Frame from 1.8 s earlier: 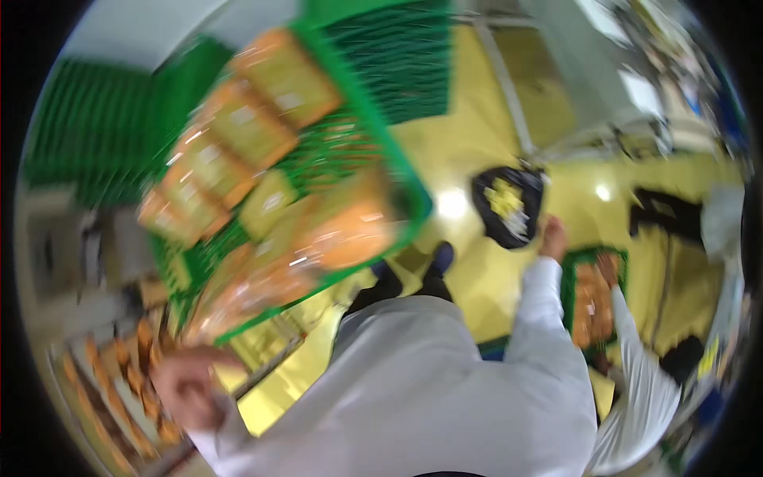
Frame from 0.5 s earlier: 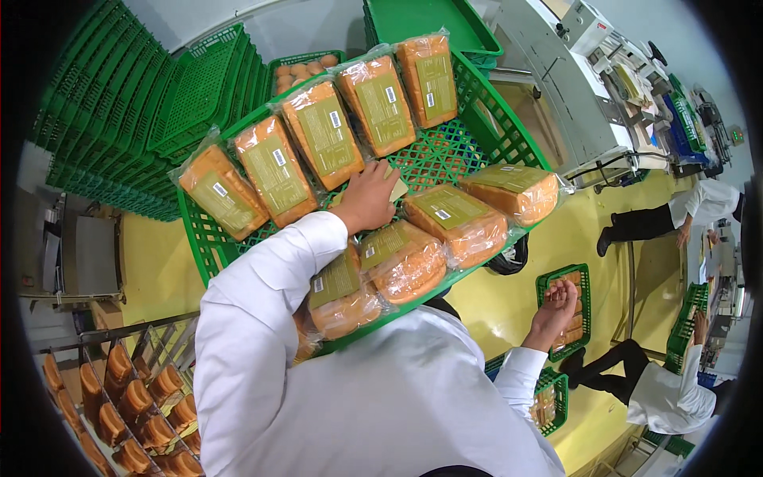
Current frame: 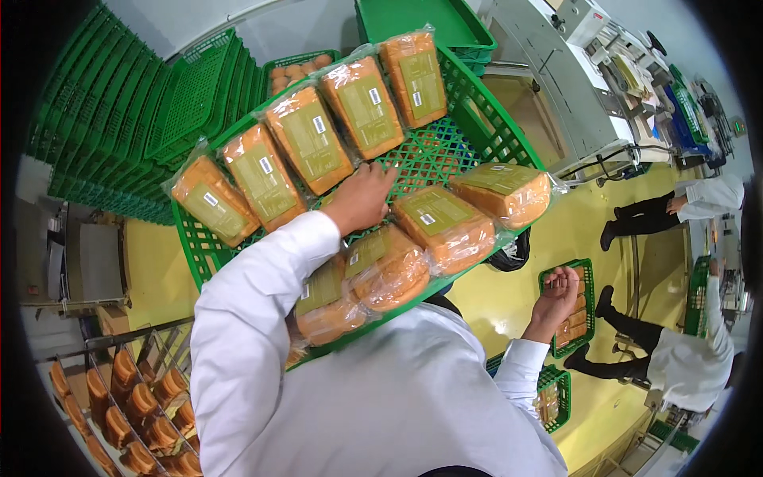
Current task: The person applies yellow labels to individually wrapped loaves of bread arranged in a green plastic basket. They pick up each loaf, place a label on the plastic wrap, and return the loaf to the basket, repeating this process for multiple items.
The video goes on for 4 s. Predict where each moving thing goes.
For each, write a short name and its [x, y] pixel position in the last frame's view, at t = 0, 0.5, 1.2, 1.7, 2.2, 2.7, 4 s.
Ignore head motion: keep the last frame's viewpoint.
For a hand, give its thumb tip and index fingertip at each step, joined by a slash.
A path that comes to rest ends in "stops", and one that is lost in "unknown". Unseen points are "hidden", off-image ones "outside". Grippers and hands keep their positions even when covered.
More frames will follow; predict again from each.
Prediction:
yellow label sheets: [436, 179] [533, 157] [616, 117] [601, 103] [612, 109] stops
wrapped bread loaf: [294, 346] [294, 346] [294, 346] [294, 346] [294, 346] hidden [276, 330]
wrapped bread loaf: [386, 267] [386, 267] [386, 267] [386, 267] [386, 267] [361, 219] [386, 241]
wrapped bread loaf: [444, 228] [444, 228] [444, 228] [444, 228] [446, 227] [428, 190] [429, 205]
wrapped bread loaf: [503, 193] [503, 193] [503, 193] [503, 193] [507, 194] [486, 157] [460, 151]
left hand: [377, 199]/[391, 167] [520, 203]/[542, 197] [543, 159]/[553, 114] [380, 339]/[342, 318] [460, 289]/[452, 226] [410, 155]/[398, 140] [293, 363]/[269, 307]
right hand: [573, 275]/[566, 270] [604, 222]/[573, 198] [623, 119]/[624, 111] [594, 112]/[602, 104] [538, 221]/[514, 185] [482, 106]/[467, 95] [368, 265]/[330, 229]

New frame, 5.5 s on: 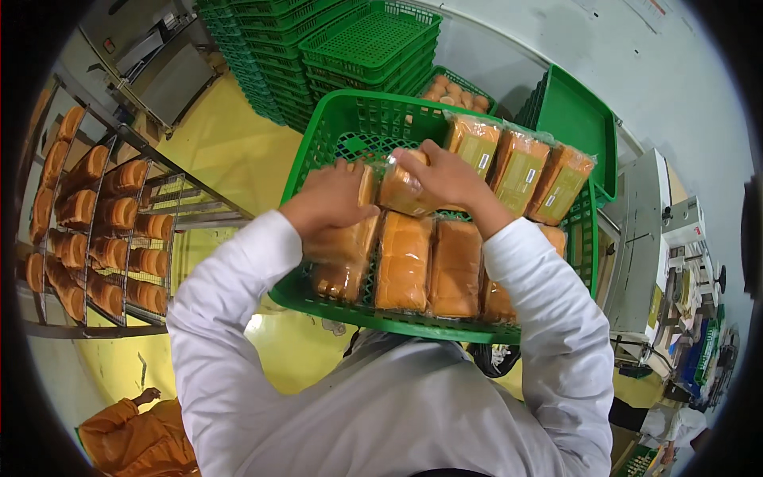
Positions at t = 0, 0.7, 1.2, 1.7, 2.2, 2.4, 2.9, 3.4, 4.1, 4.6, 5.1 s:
green plastic basket: [439, 217] [439, 217] [439, 217] [439, 217] [439, 217] [439, 217] [439, 217] [478, 227] [453, 224] [453, 231] [540, 269]
wrapped bread loaf: [343, 221] [358, 121] [359, 158] [359, 158] [359, 158] [359, 158] [359, 158] [359, 158] [359, 158] [370, 170] hidden
wrapped bread loaf: [408, 182] [404, 141] [417, 168] [417, 168] [417, 168] [417, 168] [417, 168] [417, 168] [417, 168] [428, 181] [546, 218]
wrapped bread loaf: [472, 149] [472, 149] [472, 149] [471, 225] [469, 174] [467, 155] [468, 175] [469, 188] [469, 188] [480, 194] [580, 254]
wrapped bread loaf: [517, 172] [517, 172] [517, 172] [513, 270] [540, 177] [512, 182] [505, 194] [511, 194] [511, 194] [523, 201] [600, 267]
wrapped bread loaf: [560, 184] [560, 184] [560, 184] [560, 184] [560, 184] [560, 184] [560, 184] [566, 229] [553, 179] [561, 212] [622, 304]
wrapped bread loaf: [340, 272] [340, 272] [340, 272] [340, 272] [340, 272] [340, 272] [340, 272] [340, 272] [340, 272] [403, 289] hidden
wrapped bread loaf: [404, 262] [404, 262] [404, 262] [404, 262] [404, 262] [404, 262] [404, 262] [404, 262] [404, 262] [427, 277] [496, 354]
wrapped bread loaf: [455, 268] [455, 268] [455, 268] [455, 268] [455, 268] [455, 268] [455, 268] [455, 268] [455, 268] [460, 273] [510, 331]
wrapped bread loaf: [501, 292] [501, 292] [501, 292] [501, 292] [501, 292] [501, 292] [501, 292] [501, 292] [501, 292] [514, 281] [551, 353]
wrapped bread loaf: [550, 247] [550, 247] [550, 247] [550, 247] [550, 247] [550, 247] [550, 247] [550, 247] [550, 247] [561, 290] [573, 357]
left hand: [377, 203]/[356, 160] [375, 144]/[345, 97] [424, 141]/[406, 97] [490, 226]/[462, 189] [478, 182]/[448, 135] [480, 181]/[455, 137] [477, 199]/[468, 154] [499, 187]/[499, 156] [283, 212]/[273, 177] [286, 204]/[283, 179] [412, 219]/[408, 149]
right hand: [402, 146]/[423, 171] [399, 168]/[417, 123] [476, 121]/[486, 109] [504, 240]/[527, 210] [533, 169]/[562, 142] [499, 171]/[520, 140] [491, 178]/[506, 156] [577, 152]/[577, 168] [543, 198]/[564, 163] [574, 253]/[605, 243] [552, 352]/[571, 344]

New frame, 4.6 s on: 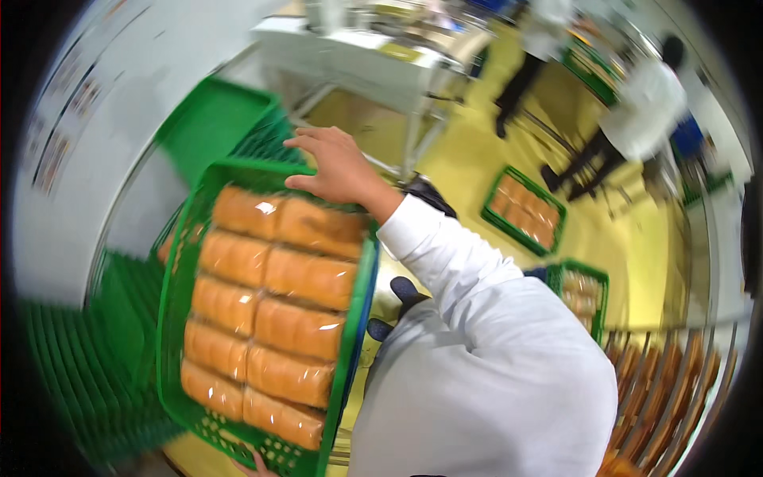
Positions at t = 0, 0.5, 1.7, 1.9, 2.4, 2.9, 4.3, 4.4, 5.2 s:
green plastic basket: [265, 322] [320, 265] [534, 216] [531, 212] [532, 218] [529, 219] [600, 191] stops
wrapped bread loaf: [212, 389] hidden [531, 182] [530, 179] [532, 183] [530, 183] [595, 164] stops
wrapped bread loaf: [216, 349] [257, 321] [538, 193] [535, 190] [535, 195] [532, 195] [600, 174] stops
wrapped bread loaf: [224, 305] [308, 255] [546, 205] [543, 202] [542, 207] [538, 208] [605, 184] stops
wrapped bread loaf: [234, 258] [255, 209] [558, 214] [552, 213] [553, 216] [550, 215] [609, 192] stops
wrapped bread loaf: [247, 212] [283, 166] [566, 226] [560, 225] [560, 229] [558, 227] [612, 199] stops
wrapped bread loaf: [284, 419] hidden [522, 202] [521, 199] [523, 204] [524, 204] [597, 186] stops
wrapped bread loaf: [290, 376] [370, 369] [529, 216] [527, 213] [528, 218] [526, 218] [599, 195] stops
wrapped bread loaf: [299, 329] [377, 320] [536, 229] [533, 226] [534, 231] [531, 232] [605, 205] stops
wrapped bread loaf: [310, 277] [414, 262] [552, 233] [549, 229] [552, 233] [550, 233] [610, 215] stops
wrapped bread loaf: [322, 228] [399, 221] [565, 235] [561, 234] [564, 236] [562, 236] [614, 223] stops
stack of green and blue baskets of labeled loaves: [581, 298] [581, 298] [581, 298] [581, 298] [581, 298] [581, 298] [566, 327] [567, 329] [597, 364]
left hand: [250, 445]/[231, 440] [239, 384]/[186, 376] [496, 193]/[496, 187] [491, 195]/[489, 189] [489, 204]/[489, 203] [488, 206]/[485, 205] [429, 323]/[428, 314] [430, 333]/[429, 323] [573, 446]/[573, 439]
right hand: [295, 193]/[293, 147] [407, 221]/[401, 199] [562, 264]/[566, 266] [551, 268]/[557, 273] [554, 273]/[559, 277] [552, 272]/[562, 277] [536, 328]/[543, 330] [535, 329]/[542, 330] [589, 367]/[584, 353]

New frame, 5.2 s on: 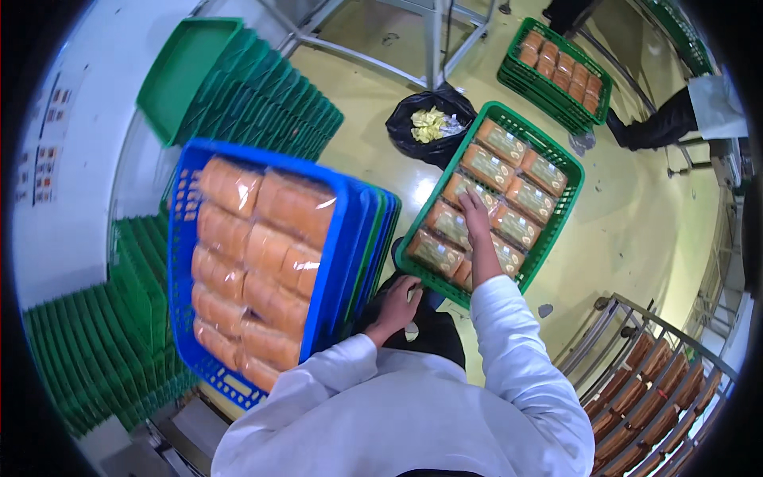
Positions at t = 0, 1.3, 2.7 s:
stack of green and blue baskets of labeled loaves: [491, 205] [539, 251] [587, 206]
left hand: [421, 295]/[419, 282] [420, 345]/[425, 323] [677, 305]/[666, 298]
right hand: [460, 196]/[467, 188] [530, 439]/[540, 431] [682, 401]/[684, 396]

